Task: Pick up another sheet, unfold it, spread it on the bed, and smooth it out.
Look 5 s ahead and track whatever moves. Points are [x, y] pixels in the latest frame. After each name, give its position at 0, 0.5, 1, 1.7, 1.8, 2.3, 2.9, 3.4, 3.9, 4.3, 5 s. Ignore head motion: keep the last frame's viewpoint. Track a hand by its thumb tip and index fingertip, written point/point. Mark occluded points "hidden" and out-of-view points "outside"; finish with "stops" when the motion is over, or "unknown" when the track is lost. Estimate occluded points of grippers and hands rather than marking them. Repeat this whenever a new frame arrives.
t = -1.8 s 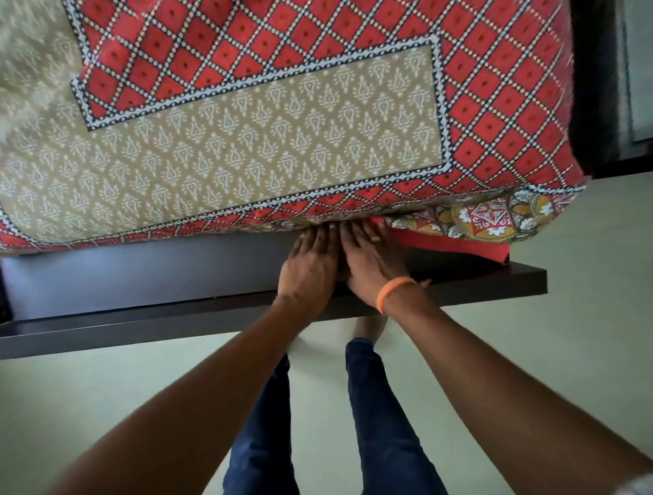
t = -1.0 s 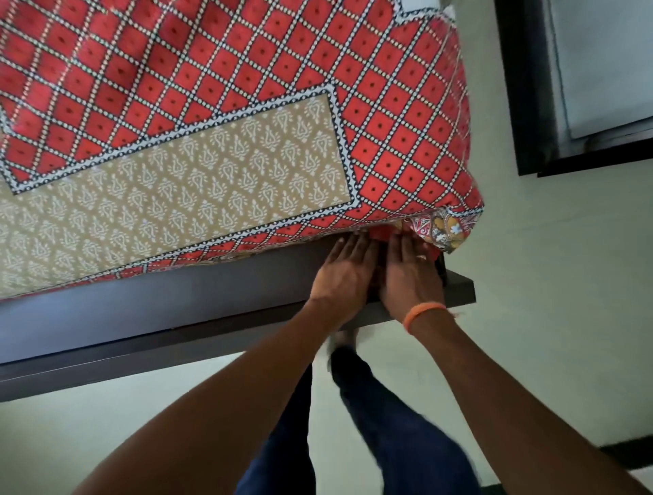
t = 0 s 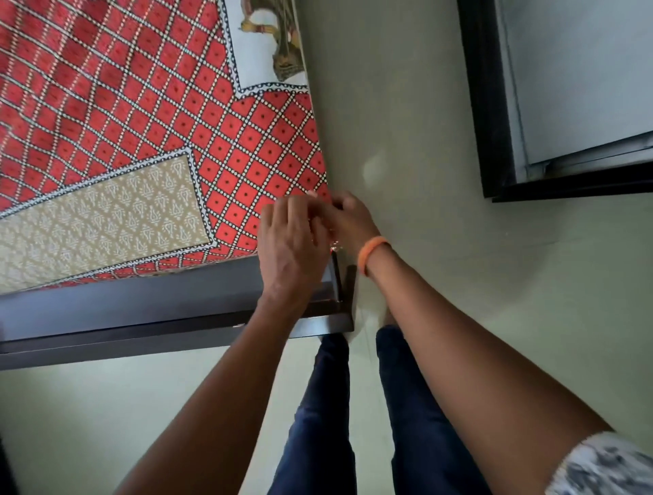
red patterned bedsheet: [153, 138] [136, 127] [158, 113] [160, 108] [163, 110] [188, 83] [162, 68] [127, 82] outside stops
left hand: [311, 217]/[307, 209] [329, 219]/[320, 188] [336, 236]/[331, 210] [335, 221]/[337, 201] [337, 222]/[333, 206] [329, 185]/[329, 177] [345, 172]/[339, 169] [308, 134]/[288, 89] [288, 166]/[297, 187] [100, 252]/[147, 244] unknown
right hand: [309, 192]/[312, 208] [333, 191]/[330, 208] [320, 262]/[327, 259] [334, 196]/[345, 195] [339, 205]/[340, 202] [324, 225]/[314, 214] [349, 212]/[336, 212] [348, 177]/[310, 178] [327, 147]/[323, 171] [315, 138]/[304, 153] unknown

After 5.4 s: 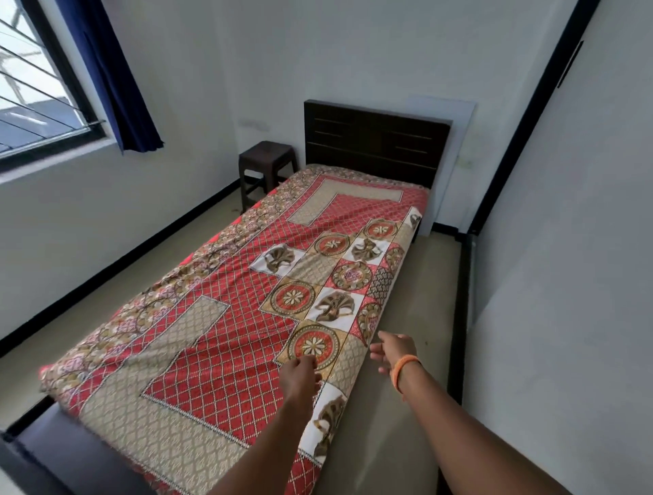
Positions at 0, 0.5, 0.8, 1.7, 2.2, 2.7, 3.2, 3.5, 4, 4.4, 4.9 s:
red patterned bedsheet: [270, 291] [270, 291] [270, 291] [270, 291] [270, 291] [372, 208] [383, 205] [378, 208] [376, 209] [370, 218] [363, 231]
left hand: [311, 355]/[318, 358] [347, 268]/[352, 270] [369, 237]/[372, 242] [386, 203]/[389, 201] [406, 224]/[407, 224] [407, 229]/[409, 230] [418, 230]/[424, 226] [416, 239]/[419, 236] [405, 246]/[405, 242] [403, 260]/[405, 263] [395, 279]/[398, 274]
right hand: [379, 328]/[375, 335] [395, 245]/[391, 249] [415, 217]/[413, 220] [398, 193]/[399, 193] [398, 212]/[395, 215] [406, 227]/[401, 224] [411, 231]/[407, 229] [412, 234]/[410, 234] [400, 233]/[401, 232] [401, 251]/[400, 250] [396, 263]/[398, 261]

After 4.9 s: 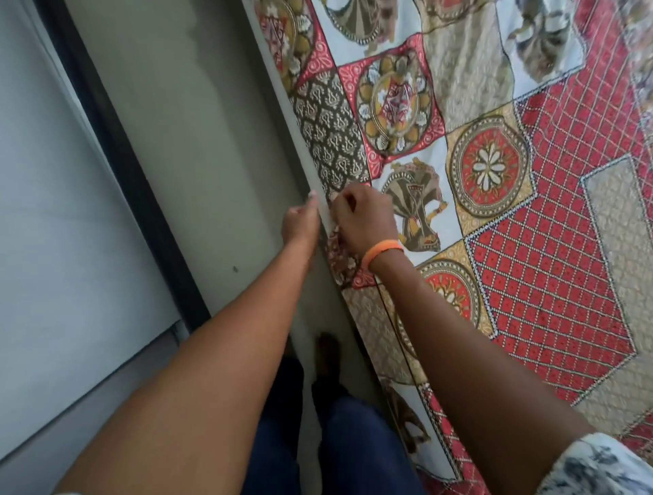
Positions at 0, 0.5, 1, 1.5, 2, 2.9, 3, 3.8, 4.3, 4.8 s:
red patterned bedsheet: [490, 184] [459, 123] [435, 39] outside outside outside outside outside outside outside
left hand: [316, 194]/[321, 215] [290, 166]/[286, 177] [268, 25]/[273, 53] outside outside outside outside outside outside outside
right hand: [340, 195]/[342, 209] [309, 106]/[317, 126] outside/[304, 18] outside outside outside outside outside outside outside

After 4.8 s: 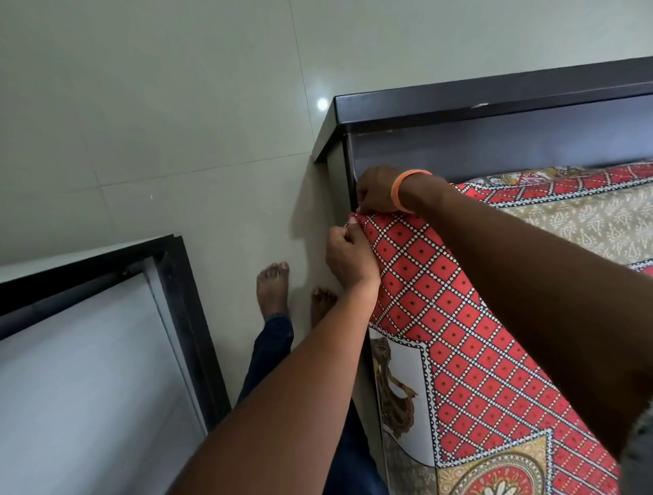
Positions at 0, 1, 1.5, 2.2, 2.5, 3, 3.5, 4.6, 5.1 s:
red patterned bedsheet: [500, 347] [489, 361] [489, 361] [489, 361] [489, 361] [489, 361] [489, 361] outside outside
left hand: [349, 217]/[358, 236] [478, 240]/[497, 218] [445, 340]/[462, 293] [424, 434]/[457, 405] outside outside outside outside outside
right hand: [354, 210]/[364, 204] [527, 279]/[533, 277] [437, 370]/[462, 340] [445, 456]/[473, 428] outside outside outside outside outside

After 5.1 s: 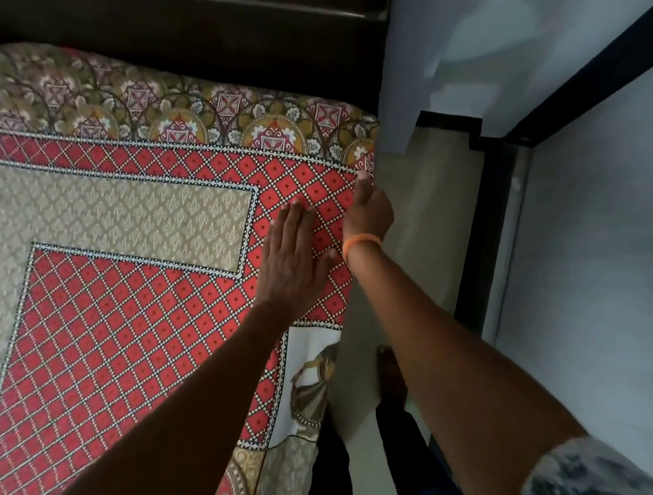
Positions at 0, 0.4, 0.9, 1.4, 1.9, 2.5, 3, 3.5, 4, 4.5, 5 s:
red patterned bedsheet: [163, 255] [178, 231] [196, 202] [197, 193] [198, 191] [139, 278] [139, 278] [140, 337] [181, 318] stops
left hand: [332, 250]/[308, 215] [352, 183]/[352, 147] [363, 132]/[346, 113] [379, 125]/[376, 120] [370, 151]/[374, 149] [258, 239]/[230, 217] [307, 356]/[300, 324] [301, 383]/[266, 354] [212, 357]/[199, 334] [262, 332]/[252, 304] [144, 326]/[111, 322]
right hand: [370, 177]/[362, 197] [372, 167]/[350, 184] [351, 150]/[338, 159] [372, 147]/[357, 156] [375, 175]/[365, 187] [296, 240]/[324, 201] [331, 301]/[318, 305] [335, 290]/[322, 302] [208, 293]/[216, 271] [286, 191]/[323, 157] [198, 193]/[207, 148]

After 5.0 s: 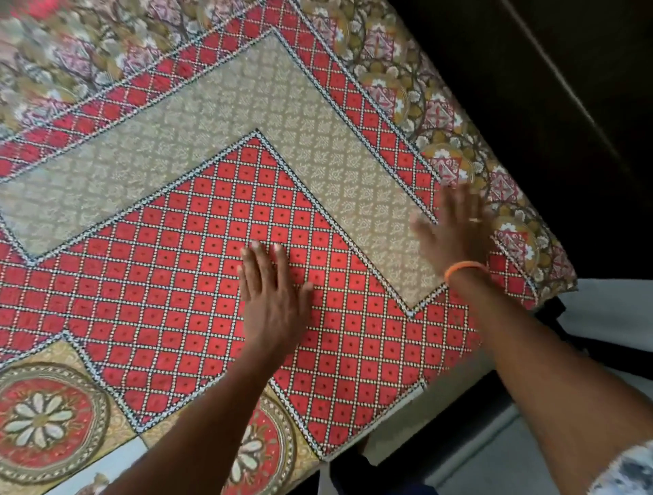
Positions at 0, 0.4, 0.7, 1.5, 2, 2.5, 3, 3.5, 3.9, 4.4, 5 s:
left hand: [308, 281]/[274, 250] [343, 230]/[319, 204] [375, 192]/[338, 175] outside unknown
right hand: [425, 218]/[456, 192] [344, 169]/[354, 128] [429, 110]/[451, 94] [141, 334]/[183, 253] unknown

